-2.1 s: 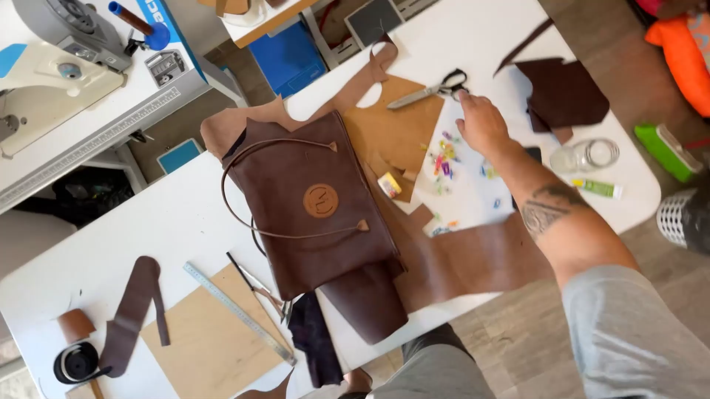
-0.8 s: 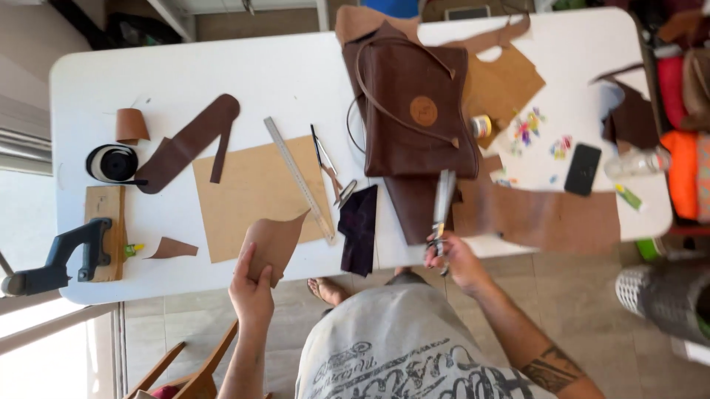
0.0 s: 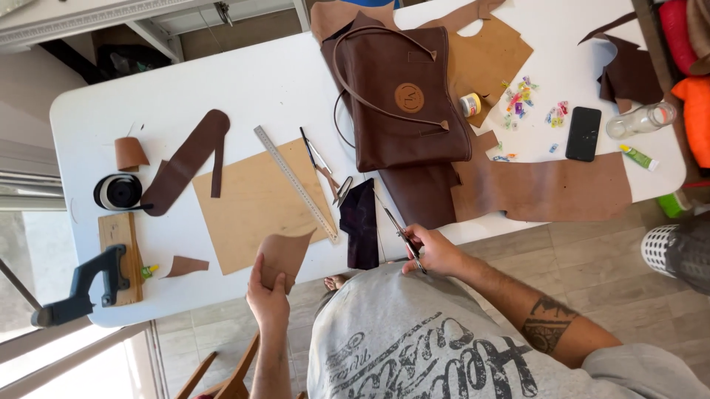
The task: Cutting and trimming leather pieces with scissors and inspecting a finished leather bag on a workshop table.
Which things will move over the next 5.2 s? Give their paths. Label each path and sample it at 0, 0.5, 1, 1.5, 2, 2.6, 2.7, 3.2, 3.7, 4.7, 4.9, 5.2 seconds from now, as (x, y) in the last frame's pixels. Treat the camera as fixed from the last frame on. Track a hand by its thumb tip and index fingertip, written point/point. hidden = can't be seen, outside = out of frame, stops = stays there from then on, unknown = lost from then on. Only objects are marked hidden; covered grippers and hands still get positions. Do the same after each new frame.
large metal scissors: (403, 236) (415, 230) (385, 247) (349, 252) (299, 261) (285, 250) (286, 248) (294, 242) stops
brown leather piece with marked line: (284, 258) (284, 250) (243, 223) (213, 170) (216, 185) (230, 199) (231, 201) (233, 202) (234, 204) (234, 209) stops
left hand: (279, 278)/(259, 255) (276, 269)/(261, 245) (237, 243)/(203, 224) (228, 220)/(168, 186) (250, 227)/(165, 189) (260, 224)/(177, 194) (259, 224)/(176, 192) (263, 223)/(182, 192) (262, 221)/(186, 192) (257, 221)/(182, 196) (258, 224)/(184, 197) (258, 227)/(185, 198)
right hand: (401, 275)/(404, 239) (407, 265)/(414, 235) (381, 284)/(389, 258) (359, 286)/(357, 263) (310, 291)/(303, 268) (301, 282)/(300, 264) (303, 278)/(300, 262) (316, 272)/(311, 260) (321, 269)/(316, 260) (315, 267)/(307, 265) (314, 270)/(306, 263) (318, 271)/(313, 264)

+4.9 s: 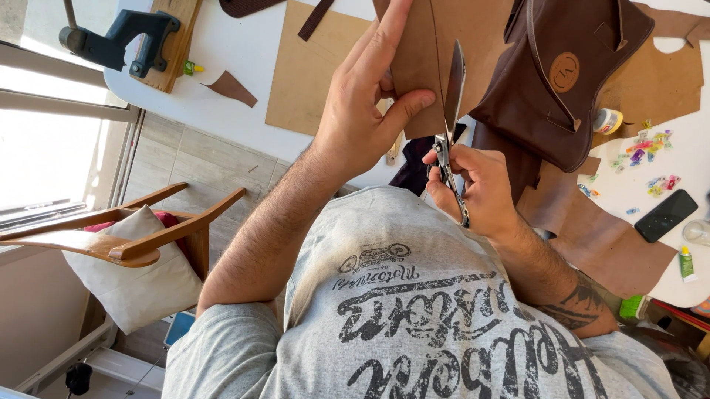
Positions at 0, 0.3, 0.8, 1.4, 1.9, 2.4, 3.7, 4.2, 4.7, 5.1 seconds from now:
brown leather piece with marked line: (433, 58) (429, 63) (425, 64) (423, 57) (428, 63) (426, 67) (426, 68) (423, 71) (420, 72) (414, 64)
left hand: (429, 91)/outside (425, 95)/outside (425, 93)/outside (414, 74)/outside (422, 95)/(395, 7) (417, 100)/(395, 10) (423, 91)/(395, 1) (423, 100)/(396, 11) (425, 100)/(395, 13) (415, 86)/(383, 0)
right hand: (430, 177)/(427, 165) (432, 181)/(429, 170) (434, 182)/(431, 174) (432, 183)/(428, 175) (424, 182)/(423, 164) (428, 180)/(426, 168) (429, 183)/(432, 181) (430, 180)/(439, 181) (431, 182)/(437, 182) (431, 184)/(426, 180)

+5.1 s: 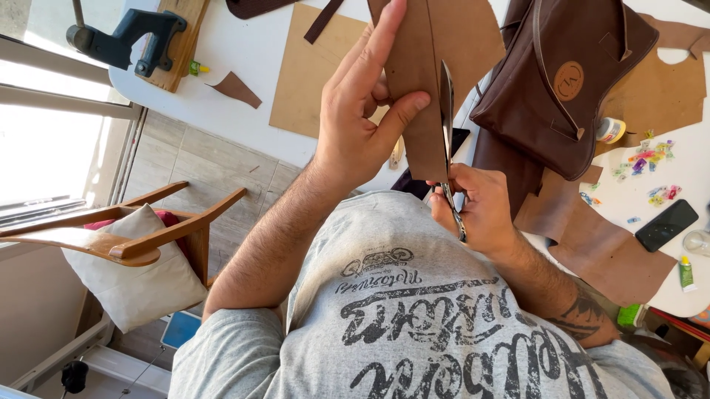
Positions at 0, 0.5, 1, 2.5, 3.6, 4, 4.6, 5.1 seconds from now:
large metal scissors: (448, 150) (454, 145) (453, 144) (453, 145) (456, 148) (454, 149) (463, 146) (462, 143)
brown leather piece with marked line: (424, 73) (435, 84) (431, 83) (432, 80) (437, 80) (436, 78) (446, 81) (444, 82)
left hand: (423, 94)/(395, 9) (431, 110)/(414, 29) (433, 109)/(411, 25) (434, 107)/(409, 23) (431, 108)/(417, 26) (431, 110)/(414, 25) (435, 97)/(428, 29) (437, 105)/(429, 41)
right hand: (436, 191)/(431, 187) (432, 190)/(445, 189) (438, 187)/(440, 187) (439, 190)/(451, 194) (437, 187)/(450, 192) (438, 189)/(447, 190) (433, 192)/(453, 188) (442, 187)/(461, 192)

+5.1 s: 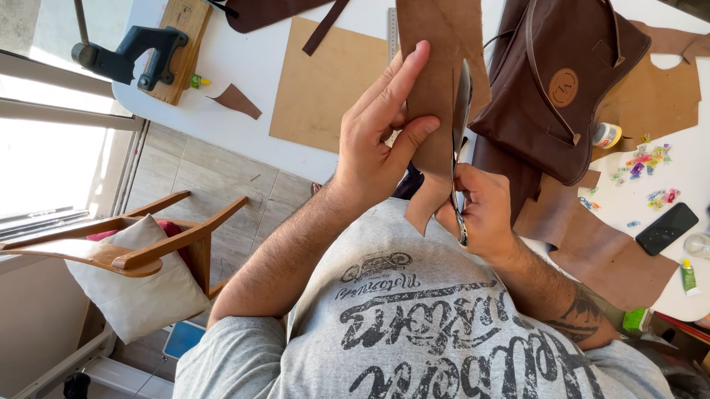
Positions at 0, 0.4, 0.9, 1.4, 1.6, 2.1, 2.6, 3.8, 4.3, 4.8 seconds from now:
large metal scissors: (457, 153) (455, 154) (459, 153) (465, 144) (466, 144) (463, 147) (456, 165) (448, 171) (446, 166) (461, 142)
brown leather piece with marked line: (437, 95) (438, 95) (442, 100) (450, 108) (451, 108) (459, 95) (446, 125) (440, 142) (437, 147) (357, 111)
left hand: (431, 117)/(421, 57) (430, 120)/(419, 62) (436, 128)/(430, 72) (442, 138)/(440, 84) (440, 139)/(441, 84) (437, 120)/(426, 57) (434, 117)/(434, 122) (433, 132)/(432, 142) (435, 139)/(432, 149) (351, 89)/(362, 95)
right hand: (439, 196)/(457, 200) (433, 196)/(453, 200) (450, 204)/(464, 201) (444, 194)/(462, 194) (451, 196)/(455, 190) (433, 183)/(438, 175) (443, 198)/(444, 196) (434, 206)/(436, 197) (428, 201)/(433, 188) (437, 176)/(443, 158)

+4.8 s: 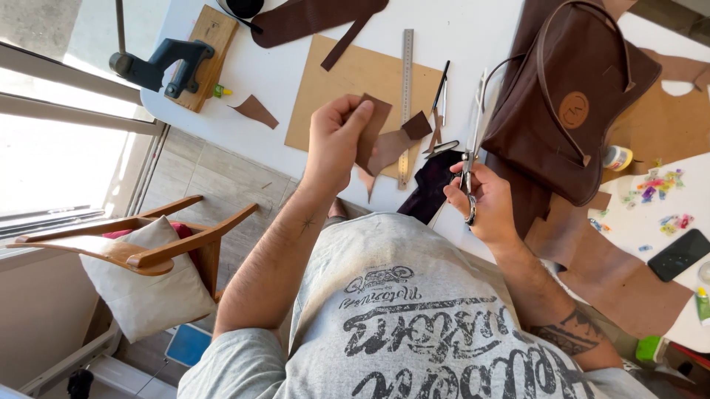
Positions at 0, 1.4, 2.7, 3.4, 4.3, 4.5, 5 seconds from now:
large metal scissors: (470, 157) (445, 137) (446, 130) (489, 121) (490, 132) (491, 135) (499, 139)
brown leather piece with marked line: (372, 124) (406, 180) (413, 153) (433, 147) (425, 145) (436, 141) (441, 142)
left hand: (367, 104)/(377, 110) (417, 185)/(419, 156) (400, 135)/(397, 91) (410, 169)/(414, 174) (415, 153)/(409, 132) (420, 150)/(416, 134) (424, 154)/(423, 138)
right hand: (446, 189)/(453, 173) (417, 169)/(425, 162) (412, 169)/(425, 155) (441, 149)/(460, 135) (434, 158)/(459, 141) (433, 160)/(458, 143) (442, 159)/(467, 141)

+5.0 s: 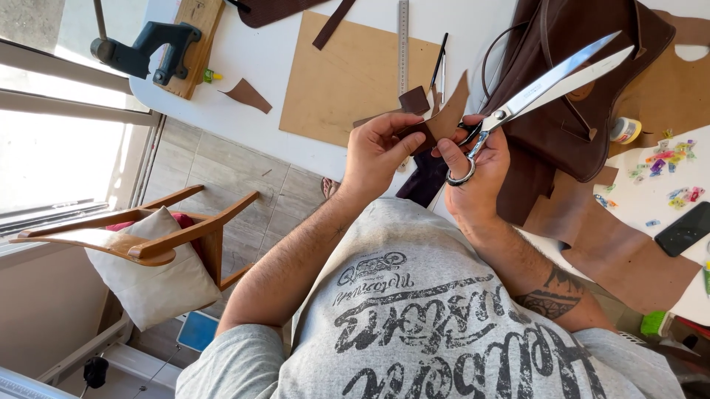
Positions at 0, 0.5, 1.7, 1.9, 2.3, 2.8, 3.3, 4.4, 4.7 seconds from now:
large metal scissors: (499, 116) (459, 146) (420, 149) (419, 150) (420, 151) (418, 149) (414, 150) (440, 146) (456, 160)
brown leather piece with marked line: (437, 122) (395, 107) (400, 120) (399, 121) (399, 122) (396, 130) (391, 133) (404, 175) (420, 184)
left hand: (420, 135)/(419, 118) (394, 109)/(392, 98) (400, 121)/(400, 109) (399, 121)/(400, 109) (399, 122)/(399, 112) (401, 131)/(400, 120) (396, 133)/(394, 122) (408, 175)/(405, 167) (426, 183)/(421, 184)
right hand: (439, 140)/(465, 120) (433, 188)/(437, 163) (414, 186)/(415, 171) (414, 185)/(416, 173) (417, 187)/(418, 181) (412, 186)/(416, 177) (414, 187)/(414, 180) (411, 182)/(422, 160) (431, 184)/(445, 166)

